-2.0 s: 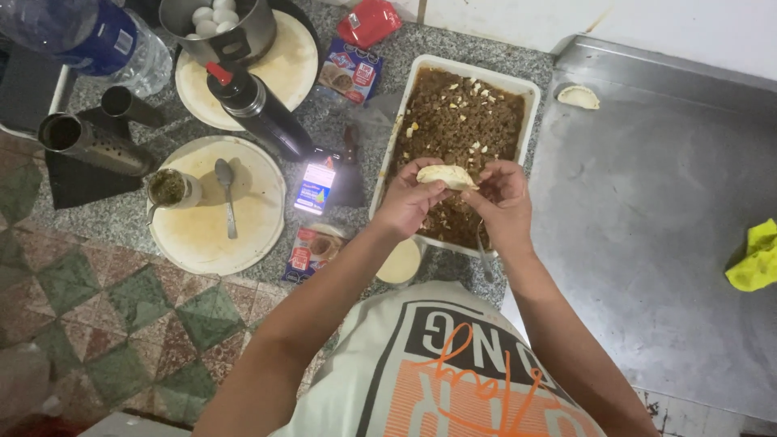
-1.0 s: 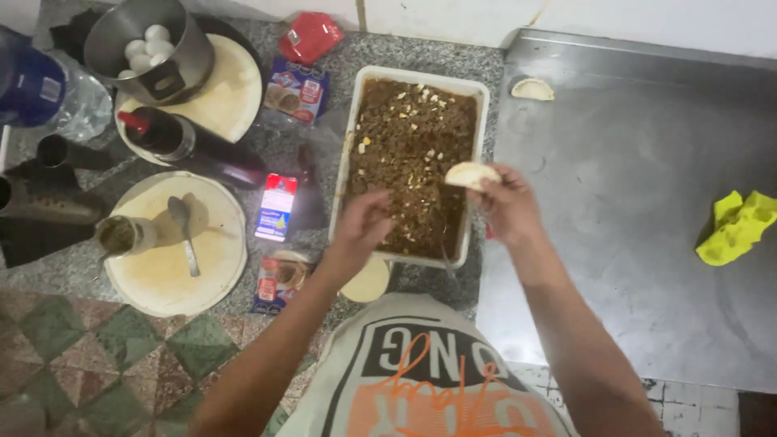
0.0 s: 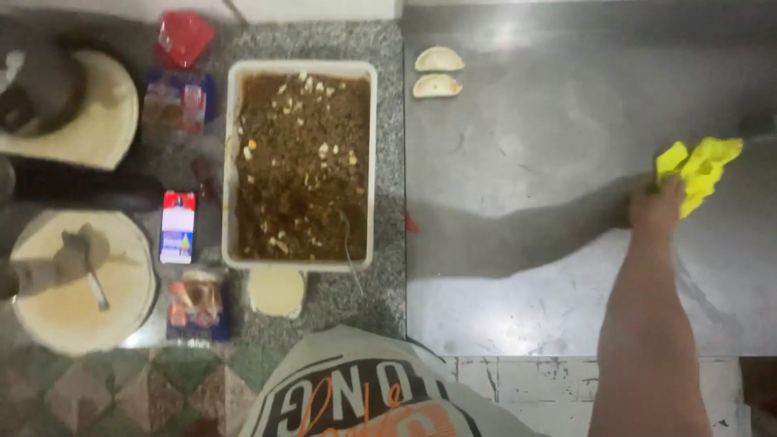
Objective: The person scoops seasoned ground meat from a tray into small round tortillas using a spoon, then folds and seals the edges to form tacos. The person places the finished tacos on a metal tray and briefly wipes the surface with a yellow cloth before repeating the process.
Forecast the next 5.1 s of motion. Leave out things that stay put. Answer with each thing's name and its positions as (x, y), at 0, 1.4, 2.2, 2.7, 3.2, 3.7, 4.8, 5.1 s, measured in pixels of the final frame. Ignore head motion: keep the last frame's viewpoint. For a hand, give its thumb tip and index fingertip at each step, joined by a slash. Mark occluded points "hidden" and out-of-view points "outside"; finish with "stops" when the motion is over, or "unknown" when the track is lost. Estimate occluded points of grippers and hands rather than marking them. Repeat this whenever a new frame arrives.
yellow cloth: (697, 170) (674, 256) (504, 412) (419, 423) (459, 395) (314, 294) (292, 297) (275, 316)
small red scrap: (412, 223) (687, 219) (598, 252) (552, 270) outside hidden hidden hidden
left hand: (192, 416)/(214, 410) (307, 350)/(316, 331) (505, 306)/(498, 296) (421, 311)/(421, 302) (449, 279)/(455, 251) (332, 296)/(322, 268) (307, 300)/(297, 281) (303, 305)/(294, 285)
right hand: (633, 185)/(689, 172) (709, 214)/(701, 220) (502, 291)/(493, 286) (540, 258)/(535, 258) (444, 260)/(432, 256) (384, 310)/(362, 288) (449, 131)/(447, 103) (412, 171)/(413, 168)

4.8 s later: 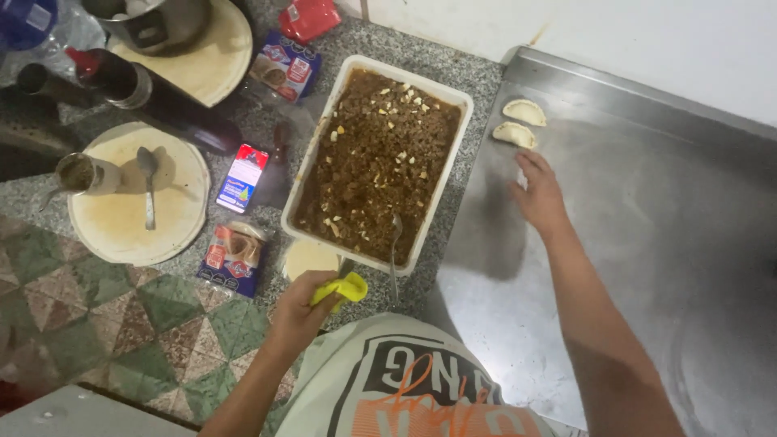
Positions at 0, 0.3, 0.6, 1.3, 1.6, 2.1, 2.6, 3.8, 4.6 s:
yellow cloth: (342, 288) (341, 291) (331, 295) (390, 276) (371, 304) (359, 274) (355, 300) (340, 321) (371, 216)
left hand: (340, 292)/(336, 272) (334, 295)/(333, 274) (322, 304)/(315, 279) (344, 275)/(351, 260) (331, 290)/(296, 278) (398, 332)/(405, 316) (377, 309)/(357, 293) (347, 309)/(337, 295) (346, 242)/(379, 211)
right hand: (510, 184)/(516, 158) (467, 208)/(469, 205) (443, 263)/(445, 238) (405, 275)/(415, 265) (402, 319)/(410, 318) (411, 362)/(385, 314) (378, 324)/(385, 316) (331, 335)/(334, 323) (386, 336)/(402, 293)

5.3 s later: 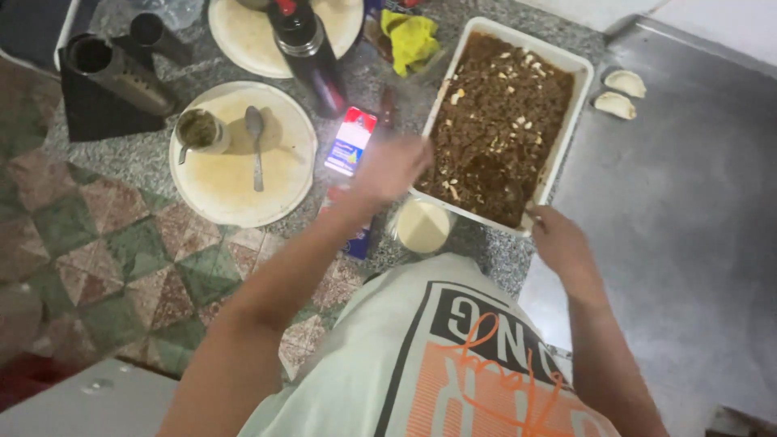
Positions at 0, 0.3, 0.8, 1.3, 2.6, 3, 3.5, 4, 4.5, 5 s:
metal spoon: (524, 214) (505, 201) (468, 177) (495, 152) (519, 180) (482, 207) (506, 192) (453, 184) (458, 202) (516, 196)
left hand: (426, 159)/(418, 155) (410, 236)/(416, 216) (392, 234)/(398, 221) (394, 223)/(402, 211) (434, 249)/(441, 241) (436, 247)/(439, 240) (436, 250)/(433, 246) (438, 249)/(433, 244) (442, 250)/(441, 244) (430, 239)/(429, 230)
right hand: (532, 222)/(533, 206) (515, 139)/(507, 124) (497, 201)/(479, 184) (511, 181)/(502, 178) (546, 193)/(539, 197) (496, 223)/(491, 220) (525, 213)/(525, 218) (491, 206)/(472, 193) (481, 215)/(469, 209) (526, 205)/(522, 205)

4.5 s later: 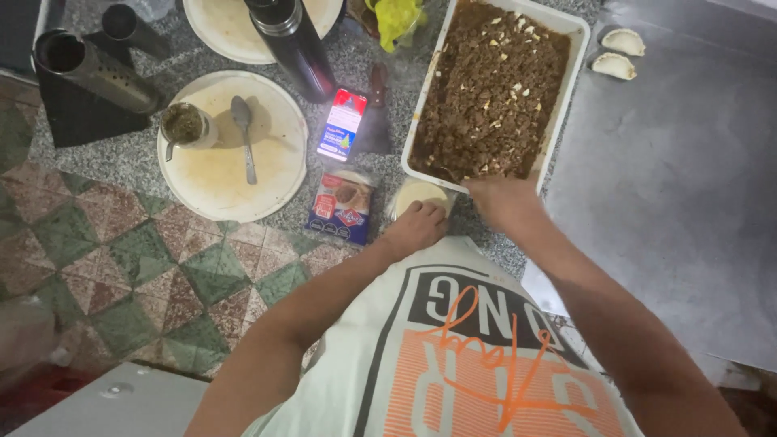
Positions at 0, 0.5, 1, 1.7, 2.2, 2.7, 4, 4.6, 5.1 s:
yellow cloth: (398, 21) (398, 21) (398, 21) (398, 21) (398, 21) (398, 21) (399, 5) (400, 19) (400, 19)
metal spoon: (456, 177) (515, 167) (506, 144) (522, 178) (524, 193) (526, 207) (526, 207) hidden hidden
round dough disc: (420, 202) (427, 204) (427, 206) (426, 205) (466, 220) (465, 211) (624, 267) (576, 213) (484, 168)
left hand: (444, 229)/(442, 223) (430, 218)/(429, 210) (416, 208)/(415, 205) (420, 214)/(423, 205) (445, 220)/(453, 212) (468, 188)/(478, 177) (407, 22)/(418, 7) (424, 76)/(454, 53) (464, 144)/(504, 137)
right hand: (480, 189)/(468, 184) (526, 175)/(523, 176) (521, 167)/(514, 159) (539, 187)/(534, 184) (493, 180)/(467, 181) (496, 206)/(481, 204) (652, 285)/(651, 270) (598, 221)/(603, 201) (518, 178)/(532, 147)

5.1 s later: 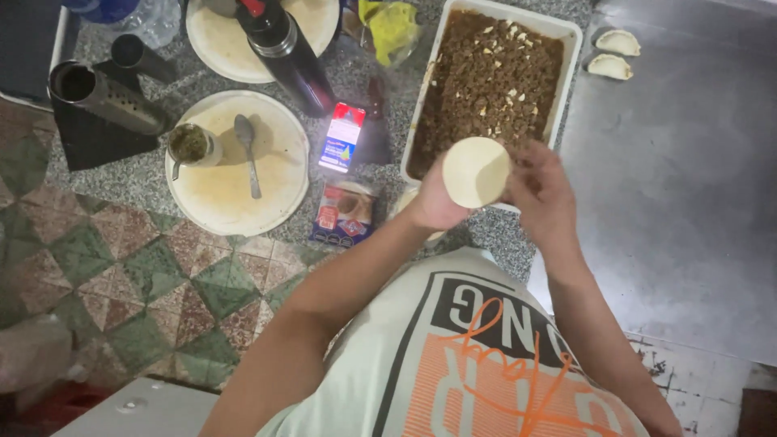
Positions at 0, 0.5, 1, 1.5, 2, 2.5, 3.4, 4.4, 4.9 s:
metal spoon: hidden (515, 205) (491, 193) (490, 194) (480, 193) (498, 174) (486, 136) (494, 155) (460, 174)
round dough disc: (476, 172) (386, 192) (388, 195) (384, 193) (391, 183) (409, 167) (465, 137) (428, 144) (404, 154)
left hand: (455, 150)/(494, 141) (362, 165)/(401, 161) (366, 170)/(401, 166) (367, 167)/(398, 165) (367, 160)/(403, 156) (383, 149)/(415, 146) (435, 112)/(461, 114) (402, 118)/(430, 111) (374, 131)/(403, 123)
right hand: (510, 181)/(522, 150) (522, 207)/(522, 199) (521, 206)/(505, 194) (516, 202)/(504, 194) (504, 195)/(491, 190) (520, 189)/(509, 177) (502, 188)/(493, 162) (513, 183)/(506, 158) (490, 187)/(474, 182)

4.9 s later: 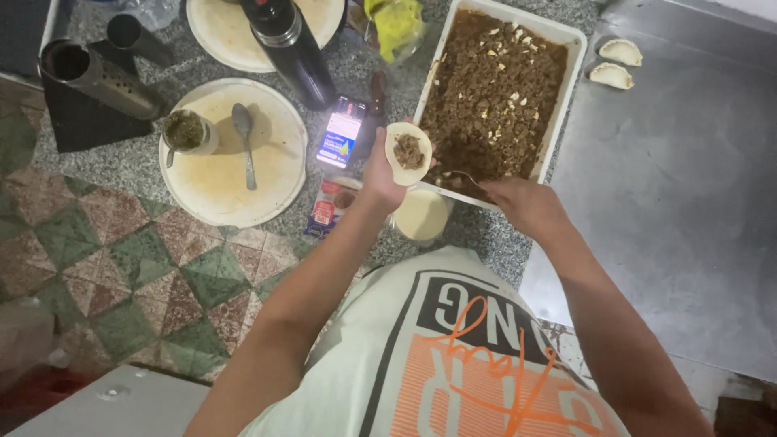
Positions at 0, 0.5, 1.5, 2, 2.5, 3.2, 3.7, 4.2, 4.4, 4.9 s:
metal spoon: (464, 176) (486, 193) (469, 143) (469, 145) (471, 156) (499, 180) (499, 187) (507, 190) (505, 193) (511, 201)
round dough disc: (408, 153) (405, 155) (460, 124) (462, 122) (458, 121) (428, 137) (420, 150) (421, 157) (419, 160) (415, 159)
left hand: (378, 129)/(408, 122) (375, 132)/(403, 124) (432, 98)/(464, 89) (443, 87)/(453, 91) (436, 95)/(457, 96) (403, 112)/(427, 106) (396, 128)/(421, 122) (393, 134)/(421, 127) (392, 135)/(420, 128) (385, 137)/(414, 128)
right hand: (493, 191)/(477, 184) (510, 198)/(501, 193) (491, 196)/(480, 194) (486, 186)/(473, 180) (488, 189)/(478, 166) (511, 188)/(507, 183) (523, 198)/(510, 201) (524, 199)/(512, 206) (522, 200)/(514, 206) (534, 202)/(523, 203)

